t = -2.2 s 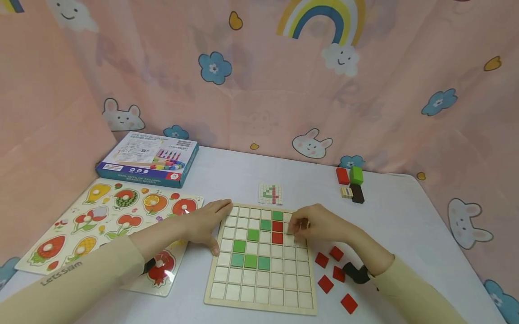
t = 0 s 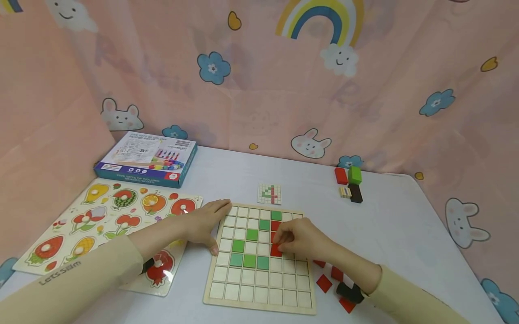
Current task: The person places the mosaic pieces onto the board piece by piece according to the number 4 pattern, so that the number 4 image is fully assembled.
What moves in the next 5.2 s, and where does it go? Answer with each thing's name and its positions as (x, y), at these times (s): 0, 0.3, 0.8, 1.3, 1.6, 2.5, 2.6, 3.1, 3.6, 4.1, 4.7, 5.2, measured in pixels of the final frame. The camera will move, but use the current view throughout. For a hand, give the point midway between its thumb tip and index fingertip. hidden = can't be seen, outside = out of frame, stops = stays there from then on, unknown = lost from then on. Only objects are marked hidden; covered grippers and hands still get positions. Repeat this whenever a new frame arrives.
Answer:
red square mosaic tile: (319, 263) (319, 263) (319, 263) (319, 263) (320, 260) (290, 255) (284, 258) (276, 263) stops
red square mosaic tile: (324, 283) (324, 283) (324, 283) (324, 283) (324, 283) (324, 283) (324, 283) (324, 283) (324, 283) (324, 283) (323, 274) (312, 252)
right hand: (278, 249) (277, 249) (291, 252) (321, 261) (320, 261) (290, 252) (285, 256) (277, 262) (286, 263) (325, 271) (325, 276) (311, 252)

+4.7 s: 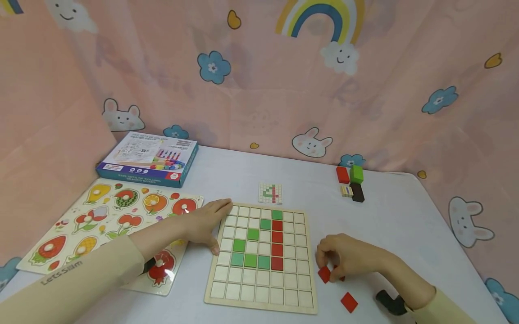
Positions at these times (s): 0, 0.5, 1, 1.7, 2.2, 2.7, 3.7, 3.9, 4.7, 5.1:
red square mosaic tile: (324, 274) (313, 252) (282, 264) (277, 278) stops
red square mosaic tile: (341, 277) (341, 277) (341, 277) (341, 277) (341, 277) (341, 277) (323, 265) (306, 268) (278, 292) (277, 296)
right hand: (326, 276) (312, 251) (285, 262) (279, 277) (305, 257) (336, 271) (323, 266) (306, 270) (279, 291) (279, 295)

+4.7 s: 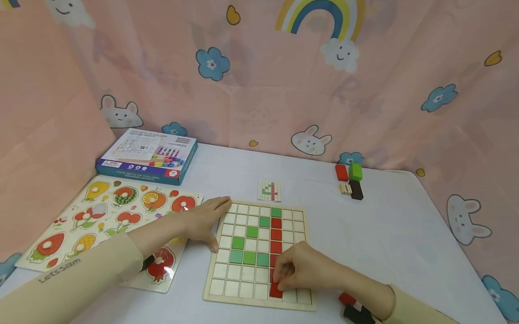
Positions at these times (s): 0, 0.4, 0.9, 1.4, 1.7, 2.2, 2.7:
red square mosaic tile: (346, 299) (346, 299) (346, 299) (339, 289) (335, 267) (308, 250) (293, 253)
right hand: (278, 288) (278, 292) (327, 288) (337, 293) (333, 273) (305, 251) (291, 249)

